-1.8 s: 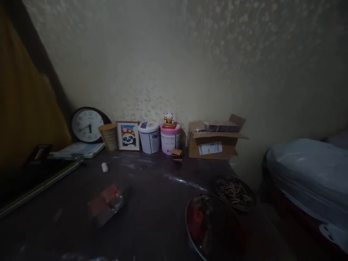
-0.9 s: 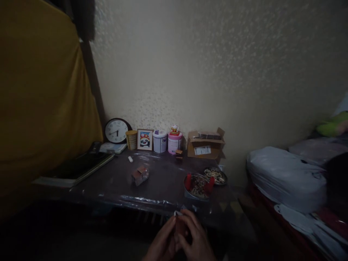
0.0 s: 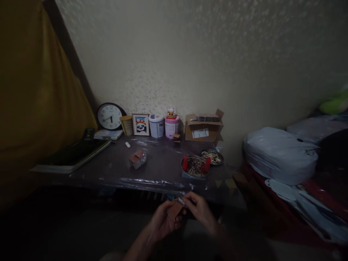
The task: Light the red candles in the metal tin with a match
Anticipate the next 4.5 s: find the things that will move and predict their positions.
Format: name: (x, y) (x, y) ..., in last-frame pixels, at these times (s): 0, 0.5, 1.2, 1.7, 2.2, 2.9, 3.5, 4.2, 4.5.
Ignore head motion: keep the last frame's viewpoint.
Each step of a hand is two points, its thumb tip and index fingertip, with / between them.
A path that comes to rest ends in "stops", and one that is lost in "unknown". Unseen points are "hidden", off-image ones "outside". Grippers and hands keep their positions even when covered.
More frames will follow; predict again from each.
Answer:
small brown matchbox: (176, 210) (176, 217) (178, 217) (174, 209) (178, 212) (177, 210) (173, 203) (177, 197) (178, 194)
left hand: (175, 201)/(183, 203) (179, 206)/(187, 207) (180, 206)/(185, 205) (174, 200)/(180, 196) (177, 202)/(182, 199) (178, 200)/(182, 197) (172, 194)/(175, 193) (172, 193)/(175, 189) (173, 193)/(175, 189)
right hand: (183, 198)/(182, 202) (184, 212)/(181, 214) (188, 209)/(186, 211) (187, 198)/(186, 201) (187, 202)/(184, 205) (187, 195)/(188, 198) (183, 195)/(181, 193) (177, 201)/(176, 193) (184, 193)/(183, 186)

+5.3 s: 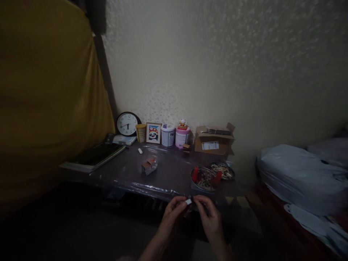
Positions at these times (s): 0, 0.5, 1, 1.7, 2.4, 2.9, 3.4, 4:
small brown matchbox: (187, 206) (187, 203) (187, 203) (180, 196) (178, 192) stops
wooden matchstick: (193, 201) (193, 197) (201, 199) (211, 189) (210, 185) (207, 178) (202, 169) (200, 168)
left hand: (185, 203)/(185, 200) (185, 200)/(185, 198) (185, 199)/(186, 197) (179, 194)/(180, 193) (175, 191)/(177, 192) stops
right hand: (197, 202)/(195, 200) (199, 201)/(196, 199) (204, 202)/(199, 200) (217, 190)/(214, 191) (214, 187)/(213, 188) (210, 182)/(211, 181) (206, 172)/(206, 172) (204, 170)/(204, 170)

